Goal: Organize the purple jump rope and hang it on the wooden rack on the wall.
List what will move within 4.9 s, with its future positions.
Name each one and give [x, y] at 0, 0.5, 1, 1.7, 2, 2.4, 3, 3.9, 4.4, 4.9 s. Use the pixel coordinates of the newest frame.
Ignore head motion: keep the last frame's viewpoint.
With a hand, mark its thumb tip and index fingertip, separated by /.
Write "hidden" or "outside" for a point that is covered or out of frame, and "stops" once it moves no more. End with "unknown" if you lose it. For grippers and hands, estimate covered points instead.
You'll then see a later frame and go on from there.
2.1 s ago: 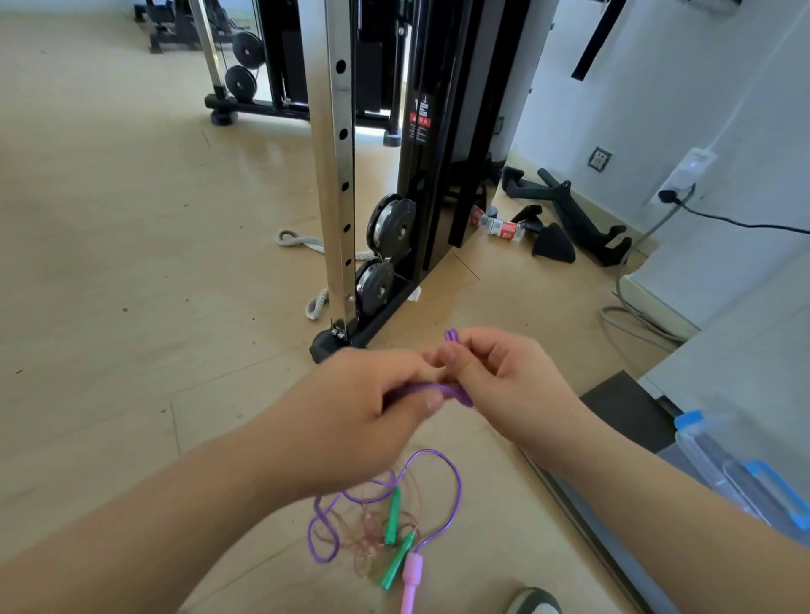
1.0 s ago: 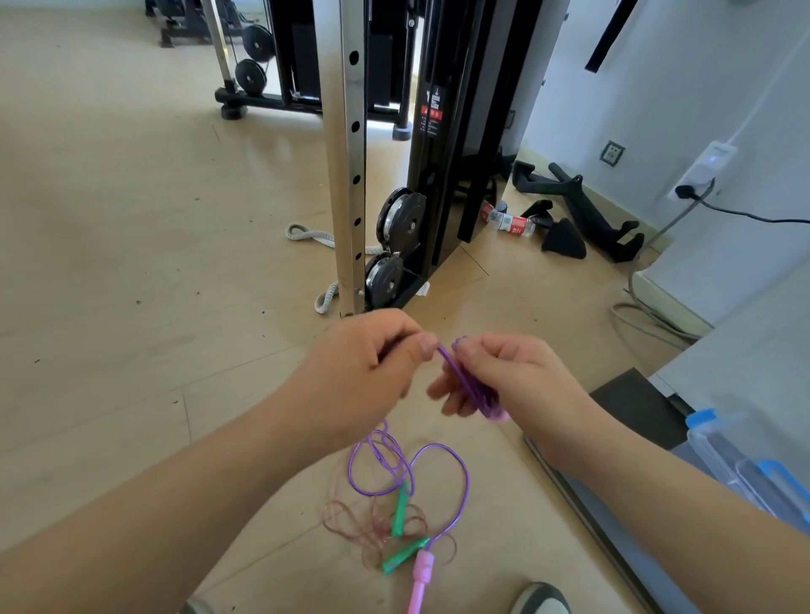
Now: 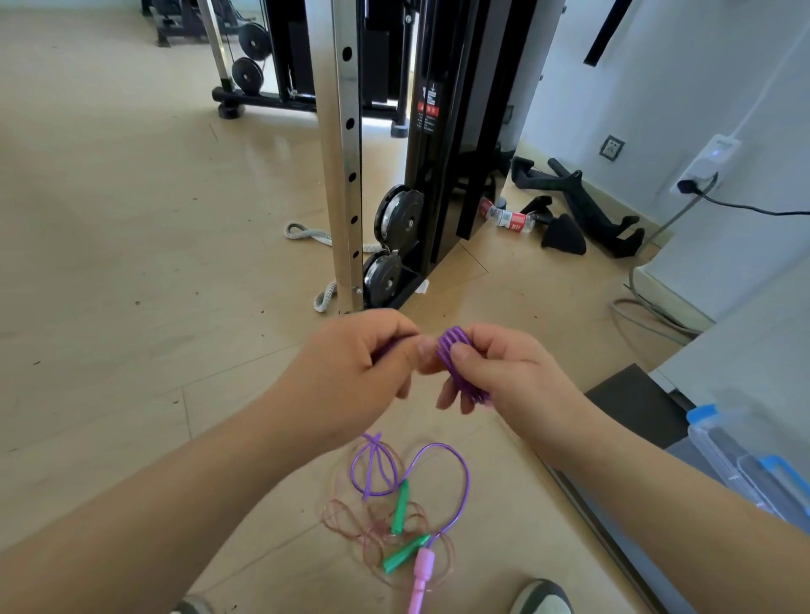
purple jump rope with pink handles: [461, 367] [450, 362] [455, 378] [472, 353] [463, 355] [458, 390] [463, 393] [473, 362] [443, 382] [462, 364]
left hand: [427, 338]/[426, 360] [432, 380]/[441, 408] [395, 316]/[408, 346] [471, 435]/[445, 462] [441, 357]/[437, 371] [412, 337]/[433, 357] [411, 372]/[457, 361] [473, 398]/[457, 425] [399, 329]/[400, 365] [446, 375]/[436, 396]
right hand: [457, 353]/[438, 366] [452, 333]/[424, 339] [440, 352]/[420, 370] [449, 340]/[445, 346] [467, 345]/[464, 372] [443, 351]/[422, 374] [444, 361]/[422, 381] [461, 353]/[468, 383] [437, 339]/[403, 375] [455, 356]/[461, 389]

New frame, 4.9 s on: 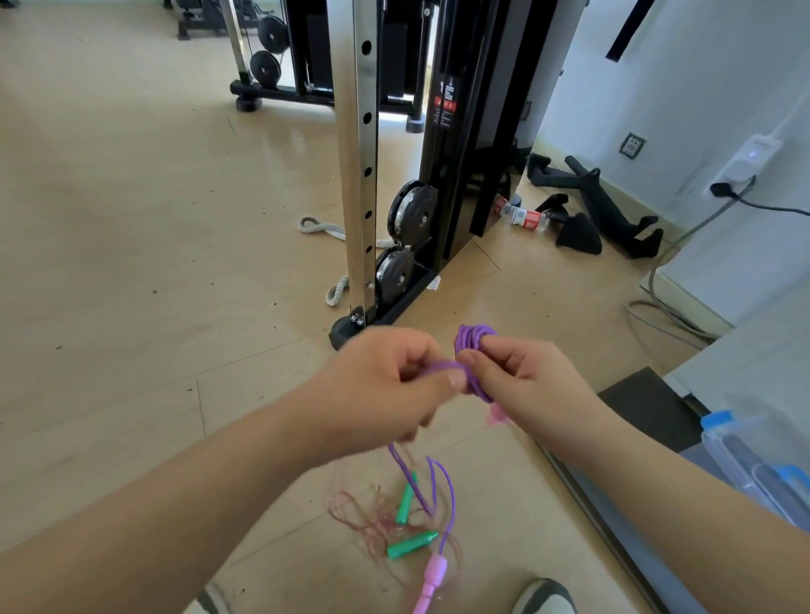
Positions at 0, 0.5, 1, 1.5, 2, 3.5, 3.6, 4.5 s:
purple jump rope with pink handles: [473, 361] [477, 344] [465, 379] [489, 347] [454, 394] [447, 420] [441, 421] [458, 403]
left hand: [457, 372]/[446, 392] [425, 366]/[437, 403] [421, 312]/[418, 346] [464, 427]/[461, 456] [414, 311]/[414, 349] [395, 409]/[448, 350] [408, 429]/[462, 373] [420, 432]/[445, 379]
right hand: [467, 353]/[471, 386] [494, 303]/[444, 320] [456, 349]/[437, 377] [483, 326]/[466, 332] [441, 366]/[416, 384] [443, 432]/[419, 427] [437, 438]/[420, 427] [453, 376]/[456, 370]

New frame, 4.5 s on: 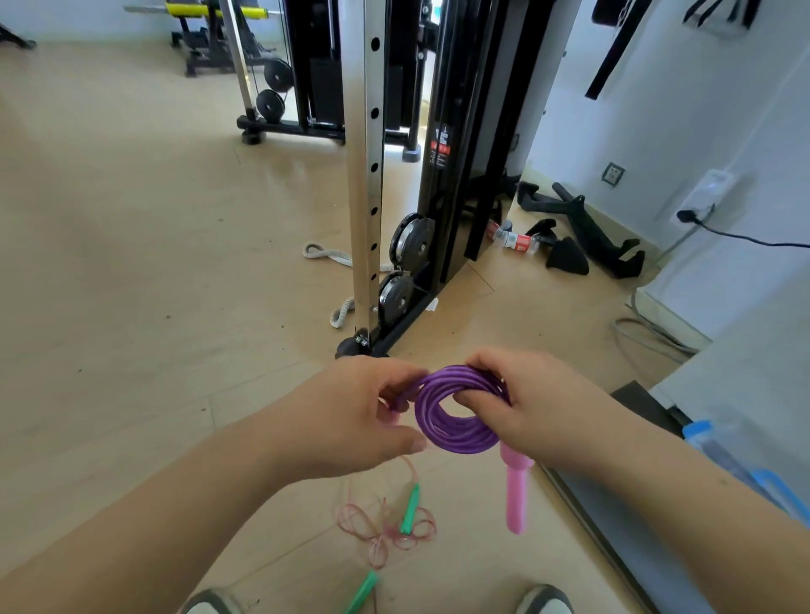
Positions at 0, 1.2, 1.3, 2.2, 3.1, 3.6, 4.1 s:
purple jump rope with pink handles: [458, 410] [422, 424] [419, 420] [421, 387] [432, 393] [429, 402] [436, 393]
left hand: [428, 434]/[447, 391] [378, 332]/[383, 302] [374, 329]/[374, 303] [414, 392]/[423, 359] [437, 382]/[432, 354] [408, 425]/[430, 364] [436, 435]/[434, 358]
right hand: [454, 389]/[456, 383] [426, 400]/[422, 404] [422, 397]/[421, 404] [422, 375]/[424, 370] [438, 372]/[439, 376] [435, 387]/[434, 383] [442, 372]/[453, 374]

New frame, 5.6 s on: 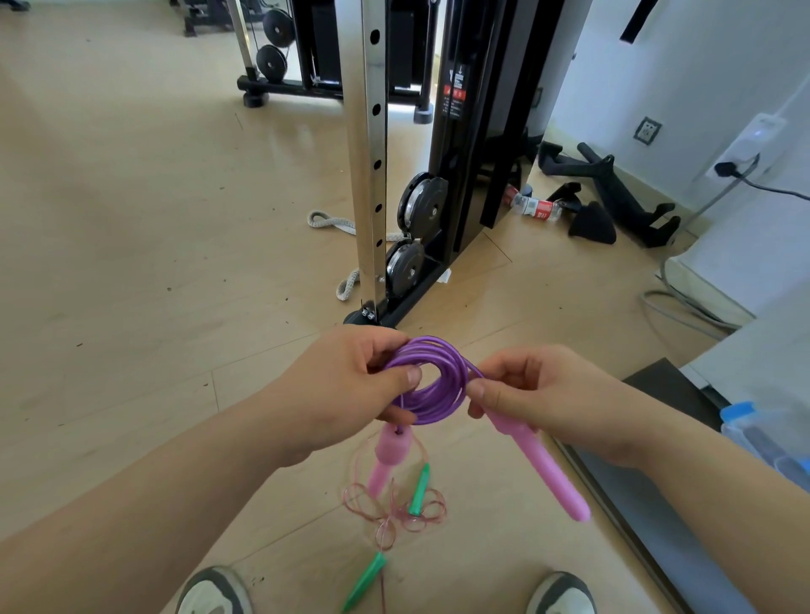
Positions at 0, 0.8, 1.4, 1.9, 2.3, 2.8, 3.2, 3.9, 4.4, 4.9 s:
purple jump rope with pink handles: [430, 381] [444, 385] [428, 367] [466, 380] [464, 368] [459, 383] [461, 387] [450, 377] [447, 389] [450, 387]
left hand: [411, 370]/[432, 369] [437, 383]/[448, 377] [423, 363]/[428, 356] [483, 407]/[485, 366] [492, 420]/[486, 348] [469, 454]/[486, 376] [477, 409]/[485, 373] [460, 397]/[455, 358] [447, 389]/[446, 363] [461, 404]/[451, 369]
right hand: [472, 387]/[467, 397] [486, 389]/[468, 377] [487, 393]/[476, 380] [481, 359]/[471, 351] [469, 342]/[469, 340] [455, 396]/[444, 378] [466, 382]/[450, 377] [447, 380]/[443, 343] [443, 377]/[437, 344] [464, 412]/[439, 369]

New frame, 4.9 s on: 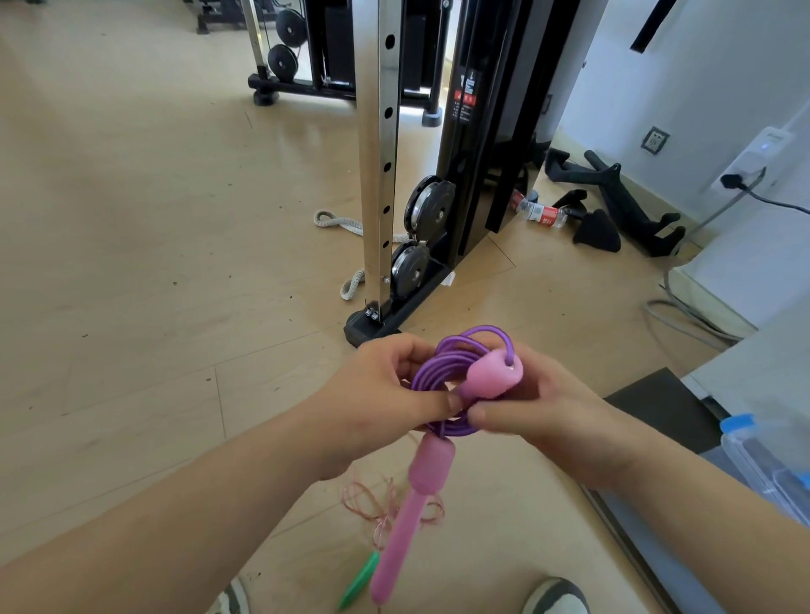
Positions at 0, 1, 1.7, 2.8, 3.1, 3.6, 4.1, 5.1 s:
purple jump rope with pink handles: [454, 389] [460, 400] [456, 406] [461, 396] [482, 371] [659, 168] hidden outside
left hand: [464, 406]/[455, 370] [438, 400]/[458, 373] [454, 405]/[458, 374] [469, 394]/[483, 367] [483, 361]/[498, 347] [615, 167]/[600, 162] unknown
right hand: [467, 413]/[444, 370] [450, 406]/[455, 372] [480, 413]/[458, 383] [498, 423]/[448, 374] [487, 331]/[494, 383] [680, 124]/[643, 185] unknown

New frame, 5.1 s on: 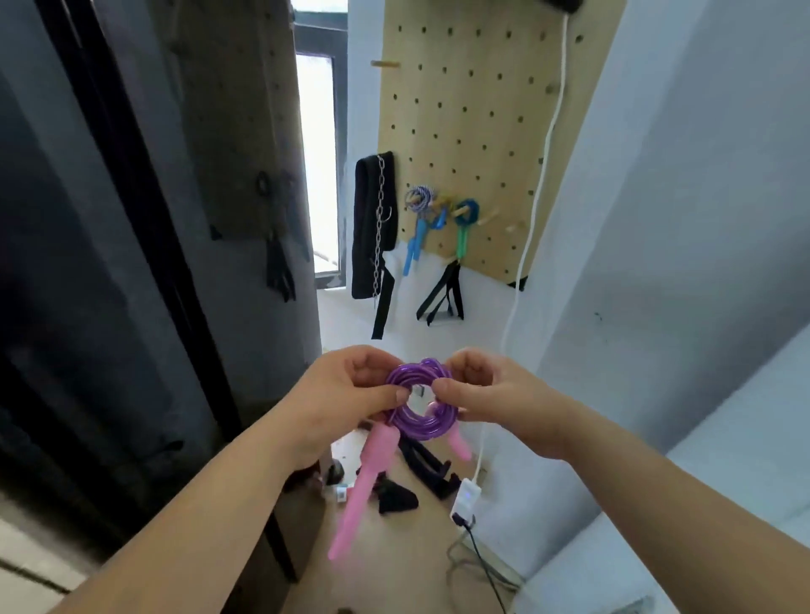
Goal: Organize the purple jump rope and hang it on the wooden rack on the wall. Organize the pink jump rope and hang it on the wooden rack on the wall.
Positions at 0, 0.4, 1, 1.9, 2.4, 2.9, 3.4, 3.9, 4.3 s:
purple jump rope with pink handles: [421, 400] [438, 240] [475, 218] [486, 212] [497, 286] [497, 286] hidden hidden hidden
left hand: [407, 397]/[408, 373] [421, 233]/[429, 226] [462, 211]/[470, 206] [475, 213]/[482, 205] [443, 208]/[452, 202] [332, 336]/[335, 334] [261, 585]/[261, 574] outside outside
right hand: [430, 388]/[437, 382] [447, 226]/[447, 229] [482, 211]/[486, 214] [489, 202]/[496, 205] [459, 202]/[462, 206] [344, 329]/[349, 332] [242, 530]/[258, 526] outside unknown

